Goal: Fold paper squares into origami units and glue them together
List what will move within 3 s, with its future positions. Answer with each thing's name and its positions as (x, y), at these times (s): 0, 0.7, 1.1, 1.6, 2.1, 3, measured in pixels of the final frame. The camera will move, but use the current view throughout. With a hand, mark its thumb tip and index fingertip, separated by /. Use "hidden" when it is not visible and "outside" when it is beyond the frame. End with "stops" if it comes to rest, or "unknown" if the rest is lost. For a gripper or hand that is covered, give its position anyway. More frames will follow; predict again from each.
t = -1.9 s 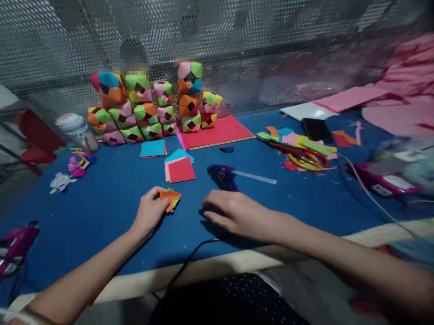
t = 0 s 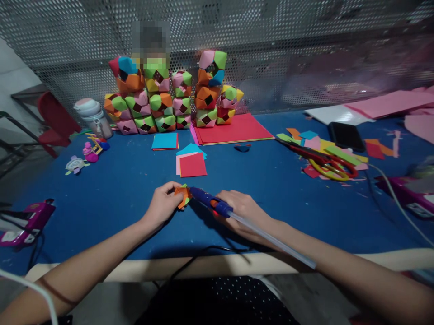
orange and green origami unit: (182, 196) (183, 196) (182, 197) (184, 195) (187, 198) (189, 203)
blue hot glue gun: (213, 203) (214, 204) (212, 204) (241, 177) stops
right hand: (213, 210)/(215, 209) (213, 211)/(215, 210) (214, 212)/(214, 209) (237, 185)/(241, 192) (218, 208)/(220, 208) (198, 196)/(193, 197)

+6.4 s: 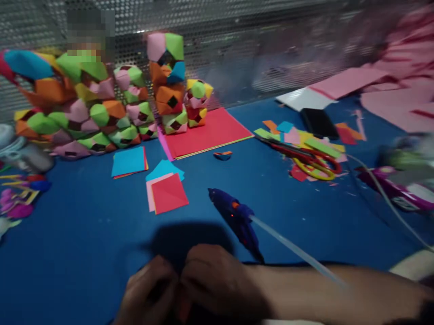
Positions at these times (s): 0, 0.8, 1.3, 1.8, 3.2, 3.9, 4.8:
orange and green origami unit: (182, 302) (155, 237) (183, 298) hidden (254, 155) stops
blue hot glue gun: (235, 214) (235, 214) (235, 214) (235, 214) (218, 173) (212, 171) (63, 205)
left hand: (172, 280)/(174, 288) (148, 249)/(148, 235) outside/(178, 280) (162, 275)/(169, 263) (157, 238)/(166, 228) (174, 212)/(176, 203) outside/(32, 320)
right hand: (184, 277)/(189, 284) (188, 278)/(175, 263) (197, 316)/(201, 314) unknown

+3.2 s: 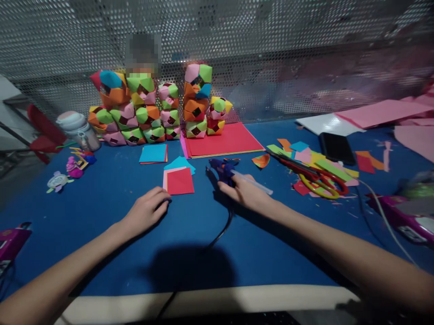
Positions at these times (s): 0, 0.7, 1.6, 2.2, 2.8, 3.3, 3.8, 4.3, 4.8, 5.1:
blue hot glue gun: (223, 169) (219, 167) (107, 171) (102, 172) stops
red and pink paper squares: (179, 181) (179, 181) (179, 181) (179, 181) (179, 181) (181, 185) (181, 188) (162, 171) (165, 167) (161, 165)
blue paper square: (180, 163) (180, 163) (180, 163) (180, 163) (180, 163) (180, 163) (181, 167) (188, 163) (192, 168) (186, 177)
left hand: (168, 202)/(175, 199) (183, 187)/(186, 184) (74, 244)/(82, 232) (88, 236)/(89, 225) (158, 194)/(163, 189) (174, 182)/(172, 173) (174, 181)/(179, 173) (148, 166)/(150, 161) (161, 163)/(162, 159) (177, 171)/(178, 171)
right hand: (220, 183)/(224, 186) (215, 177)/(219, 181) (94, 175)/(111, 182) (87, 181)/(108, 184) (164, 184)/(162, 179) (189, 180)/(186, 173) (190, 166)/(193, 168) (198, 157)/(198, 160) (201, 154)/(204, 161) (193, 168)/(195, 168)

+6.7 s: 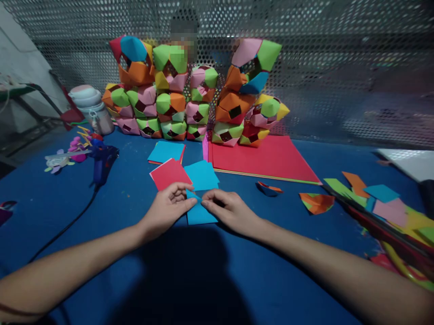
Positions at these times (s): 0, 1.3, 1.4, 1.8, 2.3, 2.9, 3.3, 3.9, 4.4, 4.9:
blue paper square: (199, 210) (192, 205) (193, 205) (199, 193) (200, 197) (202, 198) (202, 194) (206, 205) (207, 216) (212, 219)
left hand: (197, 199)/(193, 193) (184, 184)/(178, 195) (183, 183)/(178, 192) (183, 183)/(183, 182) (189, 197)/(189, 184) (189, 191)/(189, 185) (192, 193)/(185, 175) (190, 203)/(197, 187) (186, 207)/(200, 199) (191, 207)/(202, 209)
right hand: (203, 202)/(204, 207) (207, 209)/(201, 195) (205, 219)/(202, 195) (207, 203)/(206, 200) (207, 203)/(202, 195) (209, 192)/(215, 201) (210, 192)/(215, 193) (217, 201)/(212, 197) (220, 209)/(214, 210) (229, 219)/(221, 221)

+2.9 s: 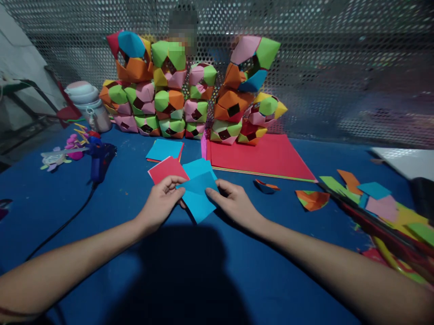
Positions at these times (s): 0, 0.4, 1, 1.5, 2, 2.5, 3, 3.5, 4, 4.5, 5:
blue paper square: (200, 196) (200, 192) (204, 203) (205, 214) (211, 217) (212, 215) (211, 219) stops
left hand: (187, 189)/(187, 183) (190, 191)/(183, 173) (188, 201)/(195, 185) (185, 205)/(198, 197) (190, 205)/(200, 207) (193, 204)/(201, 206) (192, 205)/(197, 208) stops
right hand: (207, 189)/(213, 198) (208, 190)/(213, 191) (215, 199)/(210, 195) (218, 206)/(212, 207) (227, 217)/(219, 218) (225, 216)/(219, 214) (224, 223)/(218, 215) (229, 225)/(224, 226) (229, 227)/(223, 229) (227, 229)/(222, 229) (225, 228)/(223, 231)

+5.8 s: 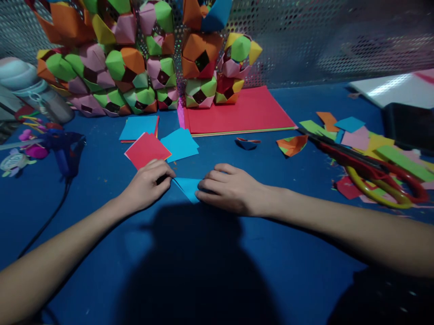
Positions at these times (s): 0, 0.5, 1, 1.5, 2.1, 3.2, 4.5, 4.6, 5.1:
left hand: (170, 177)/(176, 181) (168, 173)/(173, 174) (175, 177)/(177, 181) (179, 180)/(179, 179) (180, 181)/(180, 178) (171, 178)/(176, 178) (170, 175)/(174, 179) stops
right hand: (204, 194)/(205, 197) (210, 205)/(207, 203) (208, 203)/(207, 204) (208, 200)/(207, 201) (206, 196)/(208, 199) (208, 198)/(205, 201) (202, 182)/(195, 186) (203, 187)/(195, 191) (198, 194)/(195, 196)

